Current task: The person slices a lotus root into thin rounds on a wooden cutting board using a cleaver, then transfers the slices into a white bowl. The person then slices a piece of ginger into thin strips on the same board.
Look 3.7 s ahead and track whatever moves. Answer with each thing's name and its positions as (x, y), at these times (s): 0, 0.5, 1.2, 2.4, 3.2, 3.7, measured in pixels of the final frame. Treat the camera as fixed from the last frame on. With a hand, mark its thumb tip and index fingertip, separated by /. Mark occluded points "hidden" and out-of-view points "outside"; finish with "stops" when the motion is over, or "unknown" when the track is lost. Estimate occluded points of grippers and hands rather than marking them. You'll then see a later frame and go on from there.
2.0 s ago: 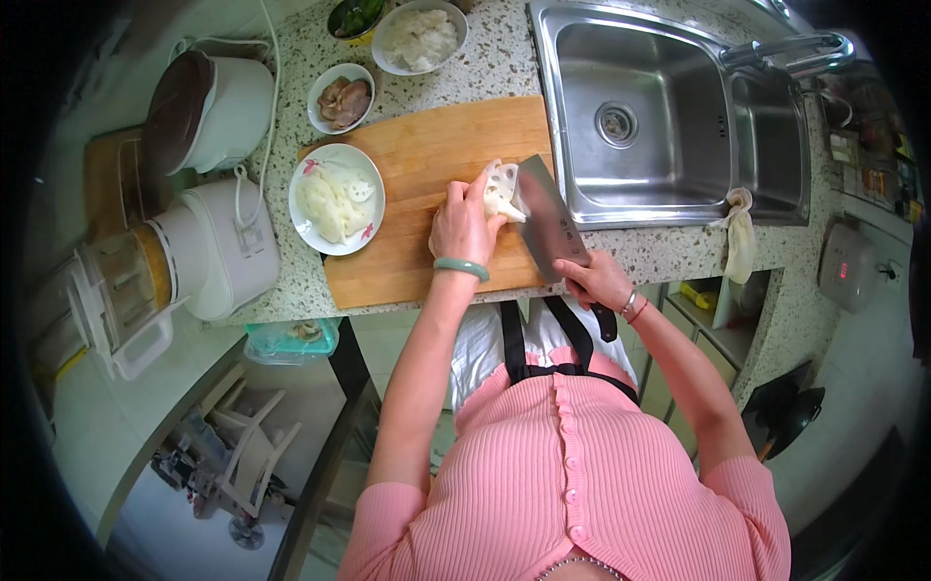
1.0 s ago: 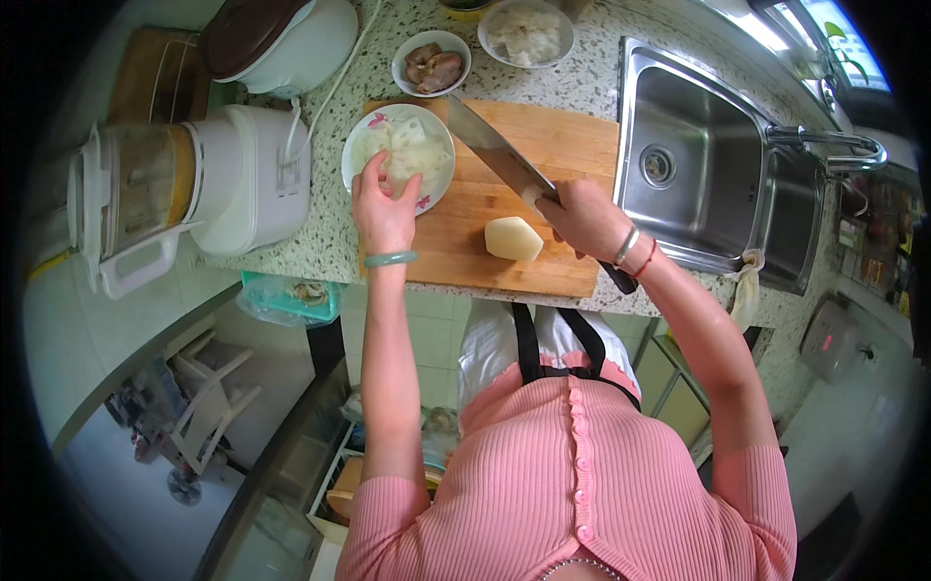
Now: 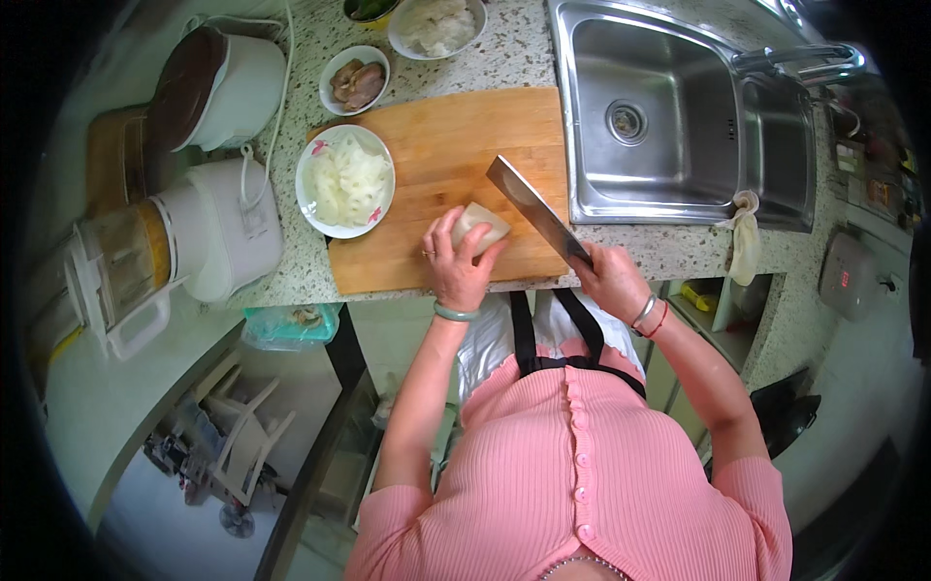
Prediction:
steel cleaver with dark handle: (537, 212) (523, 228) (512, 248) (504, 228) (496, 234) (493, 220)
right hand: (573, 260)/(579, 263) (573, 270)/(571, 259) (573, 312)/(578, 281) (557, 262)/(558, 258) (562, 279)/(563, 274) (546, 258)/(549, 254)

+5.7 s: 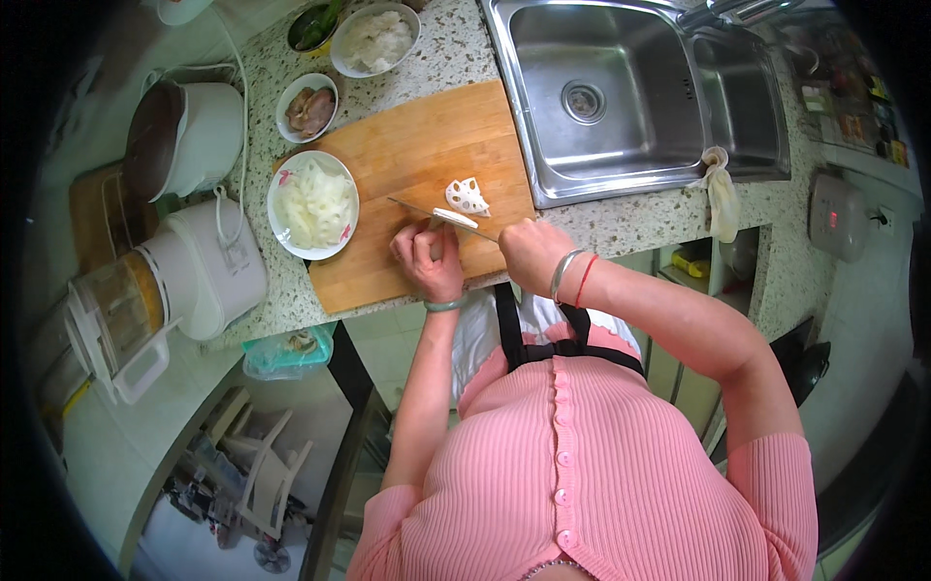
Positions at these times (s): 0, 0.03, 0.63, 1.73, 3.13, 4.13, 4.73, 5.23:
steel cleaver with dark handle: (447, 216) (446, 218) (468, 211) (463, 230) (457, 228) (466, 229) (448, 212) (467, 236)
left hand: (445, 231)/(436, 237) (446, 231)/(437, 237) (470, 247)/(440, 232) (438, 226)/(427, 226) stops
right hand: (517, 256)/(517, 257) (516, 256)/(516, 256) (519, 238)/(524, 235) (533, 258)/(533, 255) (526, 260)/(527, 259) (529, 264)/(534, 264) (509, 240)/(505, 233) (532, 266)/(529, 256)

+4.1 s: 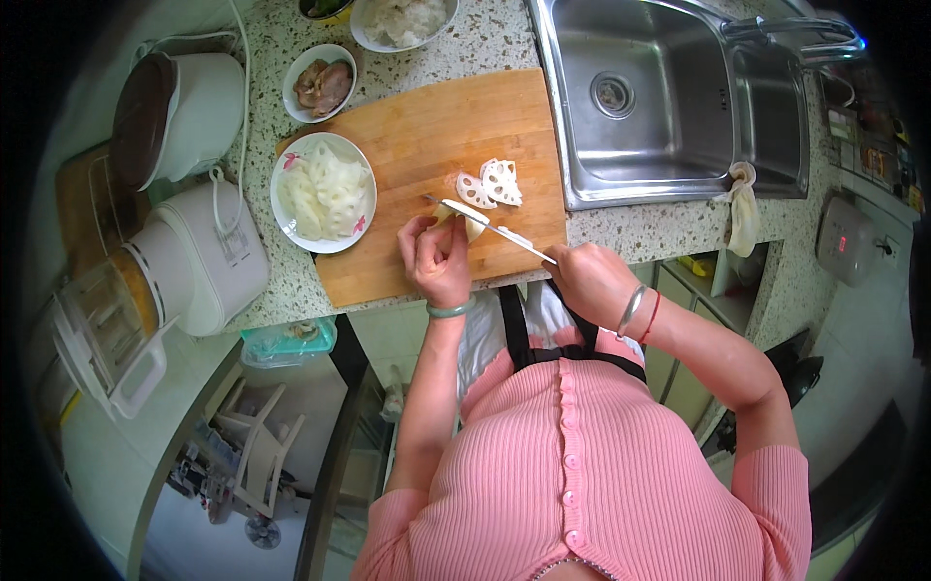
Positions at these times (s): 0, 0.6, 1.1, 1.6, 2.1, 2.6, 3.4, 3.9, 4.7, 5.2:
steel cleaver with dark handle: (492, 228) (471, 205) (494, 236) (464, 213) (486, 236) (458, 210) (456, 212) (493, 241) (487, 238) (453, 213)
right hand: (557, 271)/(561, 270) (534, 240)/(530, 232) (561, 275)/(558, 262) (531, 251)/(530, 247) (550, 271)/(548, 260) (526, 245)/(526, 240) (525, 248)/(524, 244) (555, 280)/(553, 268) (549, 273)/(549, 262) (521, 248)/(523, 243)

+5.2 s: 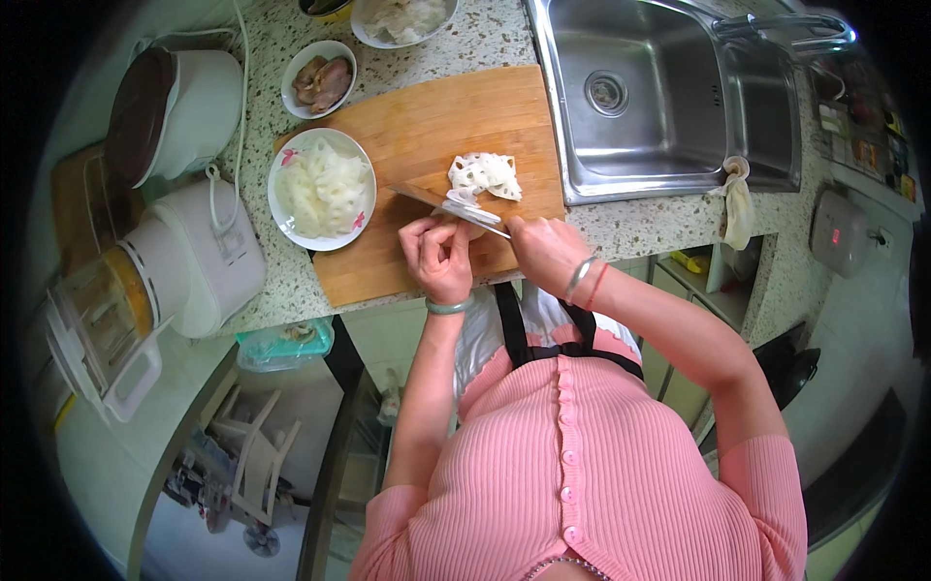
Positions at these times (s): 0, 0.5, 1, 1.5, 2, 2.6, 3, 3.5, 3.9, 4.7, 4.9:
steel cleaver with dark handle: (454, 209) (470, 198) (482, 230) (475, 226) (460, 220) (478, 234) (457, 213) (473, 233) (458, 215) stops
right hand: (523, 243)/(524, 238) (539, 233)/(537, 223) (557, 263)/(556, 256) (543, 252)/(537, 241) (527, 249)/(526, 240) (544, 267)/(543, 260) (521, 243)/(521, 237) (541, 270)/(541, 265) (519, 245)/(523, 240) (512, 251)/(514, 245) (523, 242)/(525, 234)

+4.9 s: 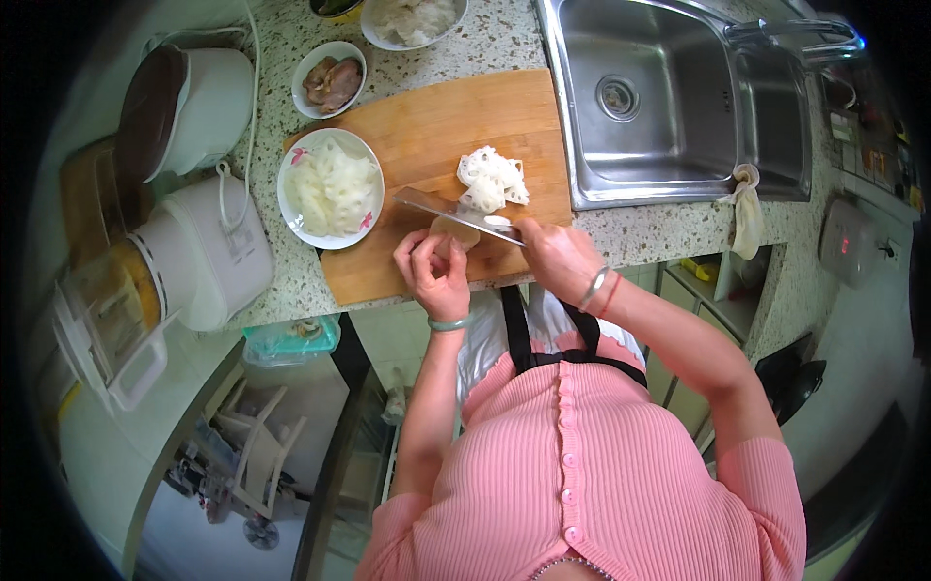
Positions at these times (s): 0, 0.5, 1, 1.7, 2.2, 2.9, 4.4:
steel cleaver with dark handle: (458, 215) (488, 184) (523, 191) (559, 192) (453, 174) (438, 158) (516, 221)
bunch of lotus root slices: (492, 179) hidden hidden (496, 174) (393, 170) (344, 169) hidden
left hand: (457, 238)/(444, 232) (449, 236)/(436, 225) (501, 190)/(505, 179) (498, 203)/(469, 150) (409, 193)/(367, 150) (346, 210)/(305, 183) (477, 232)/(440, 215)
right hand: (528, 245)/(530, 237) (544, 233)/(552, 198) (571, 242)/(569, 209) (579, 237)/(592, 258) (494, 226)/(517, 247) (492, 210)/(501, 219) (568, 255)/(574, 254)

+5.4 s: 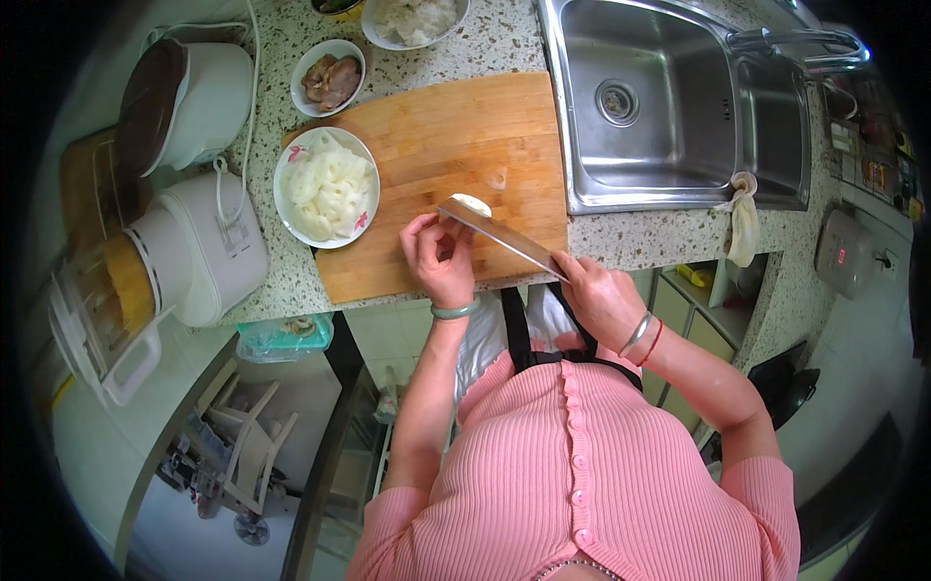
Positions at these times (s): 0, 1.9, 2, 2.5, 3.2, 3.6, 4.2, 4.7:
steel cleaver with dark handle: (500, 237) (486, 229) (475, 218) (492, 231) (473, 215) (504, 235) (473, 211) (501, 208)
left hand: (461, 226)/(450, 223) (465, 222)/(454, 222) (465, 223)/(455, 225) (466, 222)/(452, 220) (469, 223)/(455, 223) (468, 223)/(453, 224) (481, 227)/(451, 219) (461, 230)/(449, 207)
right hand: (568, 288)/(563, 259) (557, 276)/(558, 270) (545, 264)/(545, 258) (553, 273)/(555, 266) (535, 255)/(535, 250) (557, 278)/(563, 275) (530, 249)/(532, 244) (544, 251)/(552, 255)

